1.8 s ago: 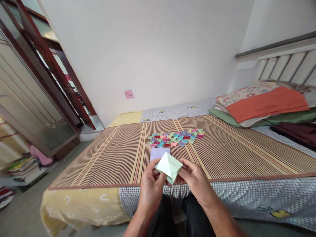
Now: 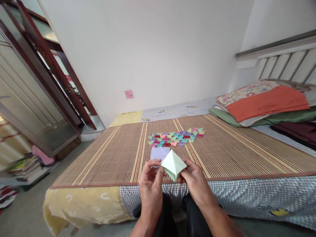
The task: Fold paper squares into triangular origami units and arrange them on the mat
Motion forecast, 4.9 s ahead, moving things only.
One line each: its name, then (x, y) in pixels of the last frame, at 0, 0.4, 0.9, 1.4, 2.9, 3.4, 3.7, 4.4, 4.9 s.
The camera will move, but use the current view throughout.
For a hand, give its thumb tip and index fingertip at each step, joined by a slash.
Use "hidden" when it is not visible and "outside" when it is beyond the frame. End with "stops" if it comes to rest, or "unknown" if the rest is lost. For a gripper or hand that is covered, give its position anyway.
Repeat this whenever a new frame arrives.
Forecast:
light green origami paper: (173, 165) (172, 165) (172, 165) (173, 164) (178, 173) (177, 173) (178, 172) (180, 170) (180, 170)
left hand: (164, 166)/(162, 167) (163, 166)/(162, 163) (164, 169)/(167, 163) (160, 162)/(162, 159) (178, 181)/(175, 169) (180, 179)/(169, 160) (179, 180)/(173, 162) (183, 182)/(181, 173) (184, 181)/(182, 174)
right hand: (174, 165)/(175, 168) (174, 164)/(174, 168) (174, 164)/(176, 168) (174, 164)/(176, 168) (179, 160)/(178, 169) (178, 160)/(178, 168) (179, 160)/(178, 167) (176, 162)/(178, 165) (177, 163)/(181, 168)

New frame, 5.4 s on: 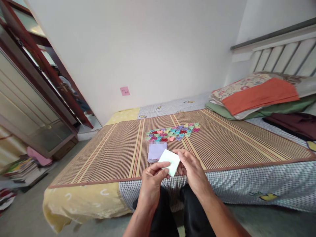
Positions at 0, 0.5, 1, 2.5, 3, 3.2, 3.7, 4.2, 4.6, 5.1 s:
light green origami paper: (169, 162) (168, 162) (169, 163) (169, 170) (170, 175) (172, 175) (175, 178) (175, 178) (172, 175) (172, 176)
left hand: (172, 168)/(169, 164) (171, 168)/(167, 162) (167, 169)/(166, 160) (170, 166)/(168, 172) (171, 167)/(169, 175) (172, 167)/(169, 177) (176, 171)/(174, 181) (177, 171)/(174, 179) (176, 169)/(171, 174) (174, 168)/(166, 171)
right hand: (178, 152)/(173, 154) (175, 156)/(173, 154) (178, 160)/(172, 157) (174, 163)/(173, 167) (174, 163)/(175, 170) (175, 163)/(177, 171) (176, 164)/(178, 170) (177, 165)/(180, 170) stops

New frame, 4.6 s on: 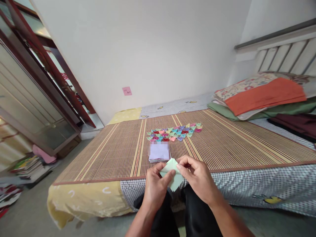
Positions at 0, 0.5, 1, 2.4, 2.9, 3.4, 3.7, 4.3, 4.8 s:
light green origami paper: (173, 174) (173, 175) (173, 176) (172, 170) (173, 172) (177, 178) (179, 177) (179, 183) (180, 177)
left hand: (177, 169)/(172, 173) (175, 167)/(167, 171) (175, 168)/(165, 162) (173, 165)/(172, 168) (175, 167)/(173, 171) (187, 178)/(177, 182) (182, 175)/(177, 184) (185, 181)/(174, 183) (180, 172)/(176, 174)
right hand: (177, 164)/(181, 172) (177, 164)/(180, 172) (178, 164)/(182, 172) (172, 165)/(175, 167) (181, 161)/(181, 167) (177, 165)/(178, 176) (178, 163)/(180, 173) (173, 171)/(177, 178) (176, 173)/(181, 176)

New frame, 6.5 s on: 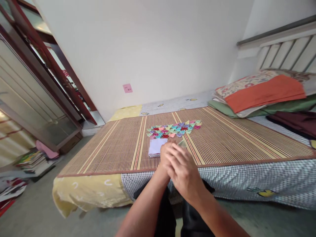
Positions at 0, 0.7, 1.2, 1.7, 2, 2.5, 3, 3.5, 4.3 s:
light green origami paper: (183, 145) (185, 146) (187, 146) (182, 149) (184, 147) (173, 141) (184, 152) (179, 155) (180, 155)
left hand: (182, 142)/(179, 141) (187, 139)/(187, 139) (185, 145)/(182, 139) (181, 144)/(177, 137) (182, 146)/(180, 147) (171, 144)/(170, 151) (185, 156)/(178, 159) (180, 155)/(174, 159) (183, 156)/(179, 157)
right hand: (168, 164)/(163, 154) (143, 200)/(141, 175) (162, 167)/(157, 151) (158, 177)/(154, 157) outside/(120, 229) (191, 153)/(190, 149) (182, 154)/(181, 154) (184, 156)/(186, 153) (193, 154)/(190, 157)

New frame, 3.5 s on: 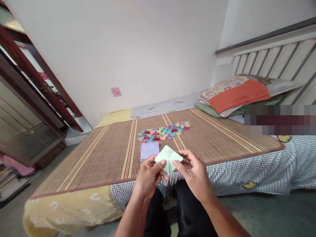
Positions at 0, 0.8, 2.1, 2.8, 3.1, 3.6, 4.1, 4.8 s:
light green origami paper: (168, 159) (170, 159) (174, 171) (176, 174) (179, 179) (179, 178) (179, 178) (182, 181)
left hand: (169, 160)/(164, 163) (172, 160)/(169, 162) (174, 162)/(173, 173) (176, 165)/(173, 175) (180, 168)/(176, 181) (181, 168)/(175, 180) (181, 167)/(176, 179) (183, 169)/(175, 184)
right hand: (173, 159)/(176, 156) (182, 157)/(179, 160) (176, 160)/(178, 167) (177, 162)/(179, 169) (178, 162)/(178, 162) (178, 165)/(175, 166) (179, 163)/(181, 173) (181, 164)/(182, 173)

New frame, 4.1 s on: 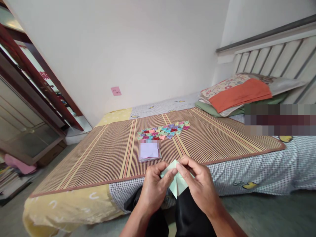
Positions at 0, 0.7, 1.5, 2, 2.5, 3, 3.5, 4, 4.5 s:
light green origami paper: (176, 178) (179, 181) (176, 178) (174, 171) (174, 171) (173, 168) (175, 171) (180, 179) (174, 171)
left hand: (178, 167)/(173, 180) (181, 170)/(171, 185) (176, 168)/(169, 181) (175, 165)/(171, 176) (177, 170)/(171, 174) (180, 172)/(174, 173) (181, 175)/(174, 178) (185, 182)/(181, 186) (182, 175)/(173, 176)
right hand: (177, 164)/(178, 174) (178, 165)/(179, 174) (177, 168)/(176, 172) (171, 175)/(175, 174) (171, 173)/(172, 171) (176, 171)/(182, 179) (177, 170)/(181, 179) (179, 172)/(185, 179) (177, 170)/(181, 179)

